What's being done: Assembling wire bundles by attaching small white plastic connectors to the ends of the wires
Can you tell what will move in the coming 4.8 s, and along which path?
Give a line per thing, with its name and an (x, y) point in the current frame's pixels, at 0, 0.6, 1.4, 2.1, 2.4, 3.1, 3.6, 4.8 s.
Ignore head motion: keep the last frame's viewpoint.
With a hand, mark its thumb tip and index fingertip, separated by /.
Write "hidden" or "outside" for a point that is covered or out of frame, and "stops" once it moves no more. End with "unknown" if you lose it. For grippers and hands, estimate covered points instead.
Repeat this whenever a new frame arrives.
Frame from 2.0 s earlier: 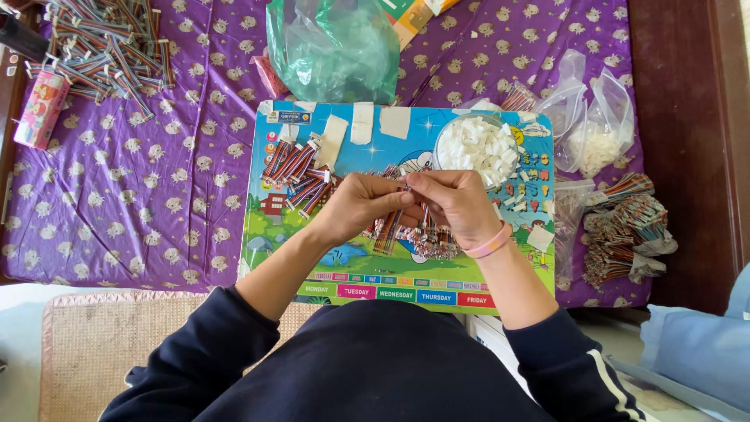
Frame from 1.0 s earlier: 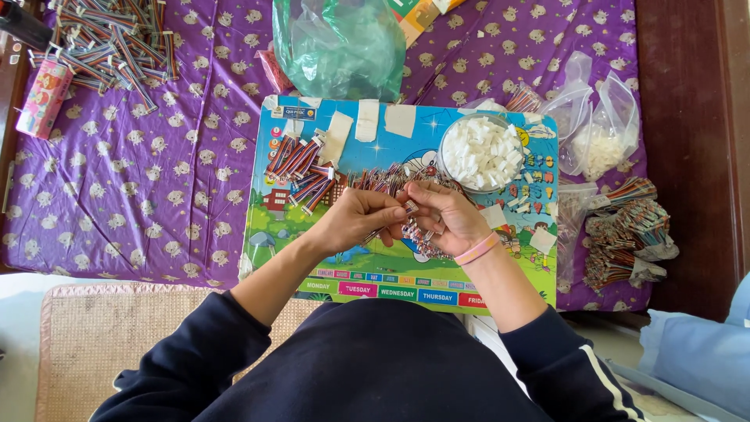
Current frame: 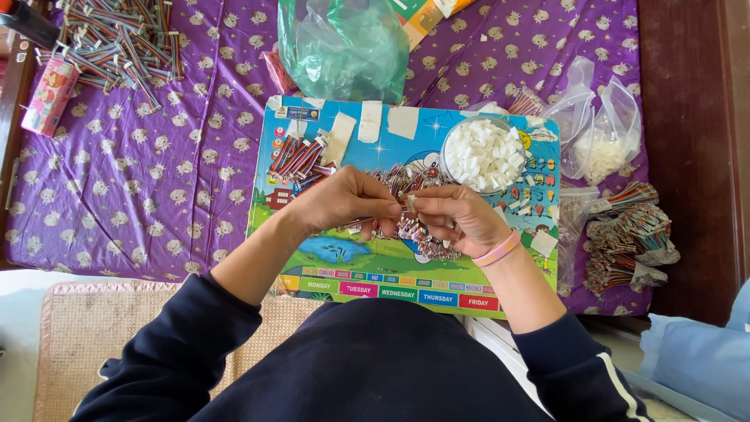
multicolored wire bundle: (375, 216) (370, 214) (370, 215) (369, 216) (371, 218) (375, 213) (381, 205) (386, 203)
left hand: (399, 213)/(402, 219) (397, 214)/(400, 219) (396, 216)/(399, 221) (397, 214)/(400, 220) (395, 216)/(400, 222) (394, 212)/(397, 223) (398, 185)/(399, 207) (396, 203)/(399, 215)
right hand: (419, 203)/(409, 198) (421, 207)/(412, 195) (418, 210)/(409, 199) (415, 211)/(408, 201) (413, 212)/(408, 204) (403, 210)/(403, 203) (408, 203)/(406, 193) (405, 204)/(405, 197)

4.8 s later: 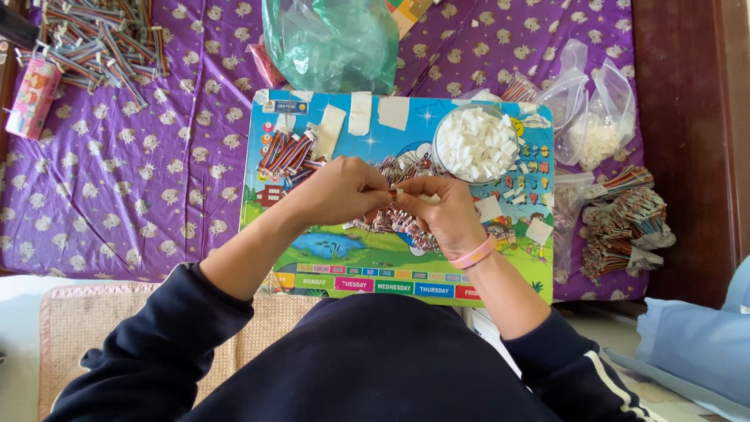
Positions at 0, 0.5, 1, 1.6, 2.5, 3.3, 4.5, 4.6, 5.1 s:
multicolored wire bundle: (377, 197) (389, 174) (389, 175) hidden hidden hidden hidden hidden hidden
multicolored wire bundle: hidden hidden hidden hidden (390, 192) (387, 196) (379, 216) stops
small white plastic connector: (397, 191) (408, 171) (404, 175) hidden hidden hidden hidden hidden hidden
left hand: (387, 197)/(391, 209) (390, 181)/(379, 184) (391, 183)/(377, 188) (364, 175)/(355, 177) (385, 189)/(391, 201) (394, 187)/(402, 196) (401, 200)/(405, 212) (406, 201)/(409, 213) (401, 196)/(404, 203)
right hand: (396, 197)/(396, 190) (405, 177)/(403, 172) (399, 182)/(399, 176) (458, 160)/(439, 165) (398, 214)/(394, 218) (387, 219)/(388, 222) (400, 187)/(396, 184) (398, 180)/(393, 179) (403, 181)/(400, 183)

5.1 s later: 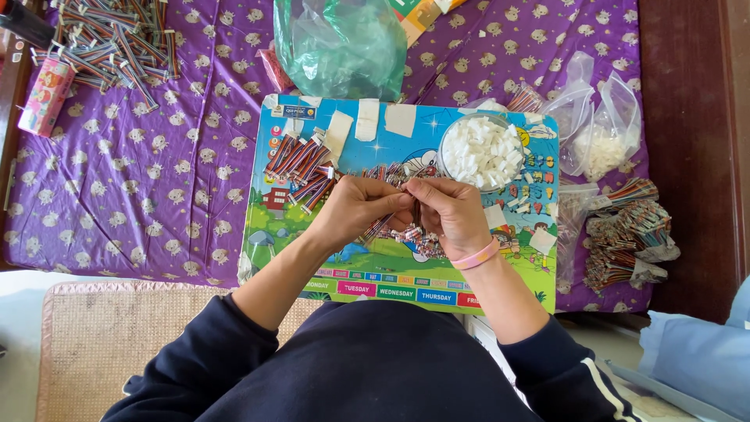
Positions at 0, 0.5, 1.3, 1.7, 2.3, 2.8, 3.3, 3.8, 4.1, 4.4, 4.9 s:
multicolored wire bundle: (388, 216) (388, 214) (384, 219) (379, 226) (368, 223) (370, 224) (368, 222) (369, 220) (369, 222) (376, 223) (387, 211)
small white plastic connector: hidden hidden (417, 198) (411, 209) (418, 211) (415, 212) (412, 210) (412, 211) (411, 211) (409, 213) (416, 204)
handful of white plastic connectors: hidden (442, 216) (451, 229) (456, 229) (464, 231) (463, 232) hidden hidden hidden hidden hidden
left hand: (410, 199)/(412, 206) (399, 202)/(404, 202) (402, 204)/(407, 205) (403, 217)/(410, 217) (399, 221)/(404, 223) (403, 228)/(406, 229) (399, 223)/(400, 225) (399, 221)/(401, 224) (401, 224)/(403, 225) (401, 224)/(401, 229) (401, 203)/(408, 211)
right hand: (411, 185)/(408, 187) (422, 198)/(396, 183) (419, 198)/(407, 188) (414, 220)/(406, 209) (423, 213)/(412, 202) (420, 215)/(409, 200) (418, 213)/(408, 197) (418, 214)/(411, 205) (419, 213)/(411, 207) (410, 218)/(409, 211) (419, 210)/(417, 201)

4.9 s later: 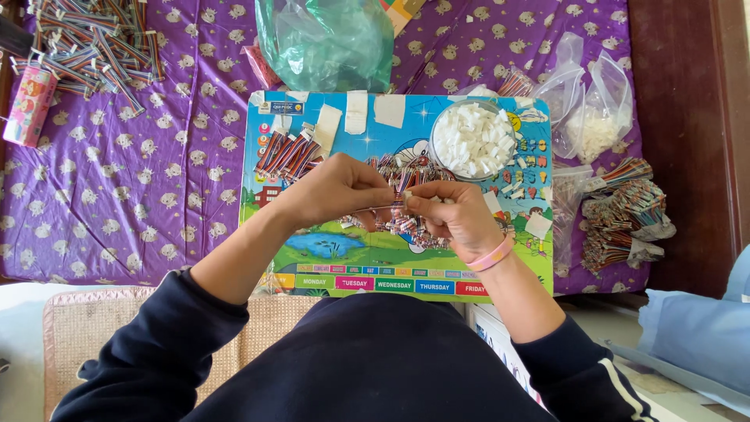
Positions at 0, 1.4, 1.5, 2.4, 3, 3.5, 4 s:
left hand: (390, 198)/(398, 205) (391, 203)/(395, 214) (390, 206)/(396, 216) (384, 202)/(381, 214) (406, 208)/(387, 218) (393, 179)/(397, 195) (417, 198)/(419, 215)
right hand: (410, 203)/(408, 195) (405, 207)/(404, 200) (404, 208)/(404, 200) (398, 201)/(395, 198) (437, 181)/(426, 184) (402, 207)/(397, 215) (400, 216)/(399, 221)

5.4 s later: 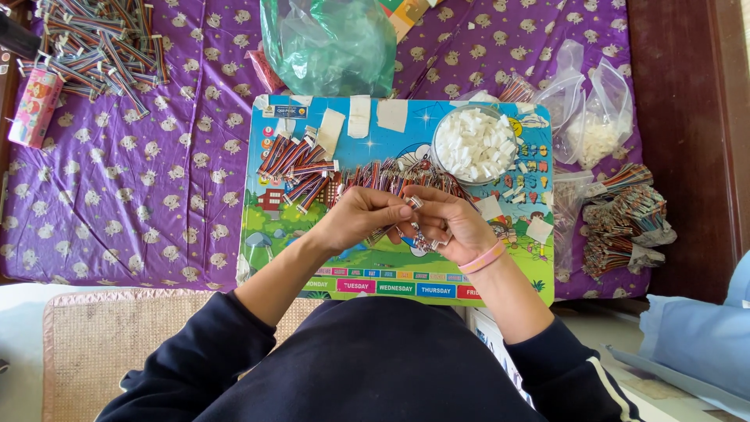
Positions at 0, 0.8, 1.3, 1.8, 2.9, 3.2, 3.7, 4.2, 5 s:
multicolored wire bundle: (390, 220) (375, 218) (371, 219) (365, 221) (367, 223) (369, 220) (375, 212) (386, 202) (320, 173)
handful of white plastic connectors: (443, 234) hidden hidden (443, 212) (439, 216) (439, 215) (434, 214) (437, 210) (456, 208)
left hand: (413, 211)/(415, 220) (397, 218)/(401, 227) (397, 220)/(399, 226) (391, 223)/(395, 227) (393, 228)/(395, 229) (392, 230)/(396, 230) (397, 219)/(397, 223) (393, 207)/(397, 223) (340, 165)/(337, 171)
right hand: (418, 207)/(404, 192) (418, 212)/(409, 204) (419, 216)/(410, 203) (409, 220)/(403, 207) (407, 222)/(404, 212) (407, 222)/(404, 214) (401, 217)/(402, 208) (401, 209)/(403, 201) (448, 165)/(434, 176)

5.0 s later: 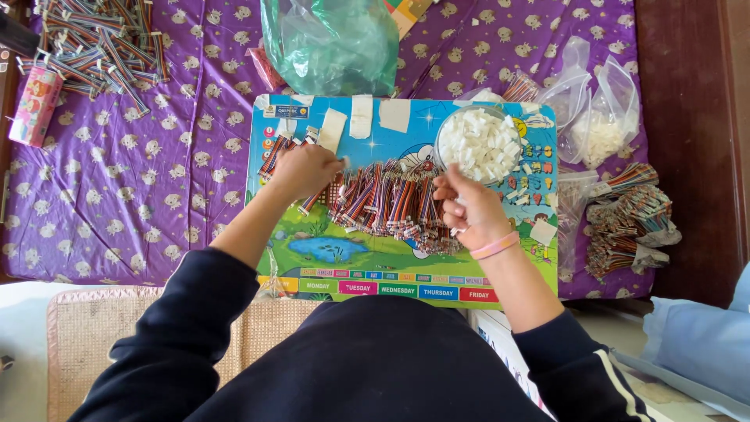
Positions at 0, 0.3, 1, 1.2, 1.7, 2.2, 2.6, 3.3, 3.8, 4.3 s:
multicolored wire bundle: hidden hidden (411, 189) (395, 186) (398, 217) (397, 213) (394, 227) (384, 222) (386, 216) (384, 226)
handful of white plastic connectors: (458, 211) (462, 215) hidden hidden hidden hidden (436, 212) (429, 212) (429, 225) (439, 233)
left hand: (340, 165)/(337, 171) (405, 224)/(388, 219) (403, 202)/(395, 209) (405, 207)/(408, 212) (419, 192)/(425, 201) (409, 199)/(413, 201) (413, 209)/(422, 214) (404, 208)/(410, 210) (405, 204)/(411, 209) (406, 222)/(417, 223)
right hand: (451, 167)/(437, 178) (456, 173)/(438, 181) (401, 210)/(393, 214) (399, 218)/(396, 218) (422, 181)/(418, 200) (428, 174)/(413, 185) (424, 189)/(416, 179) (422, 195)/(407, 185) (410, 203)/(402, 193) (413, 213)/(398, 205)

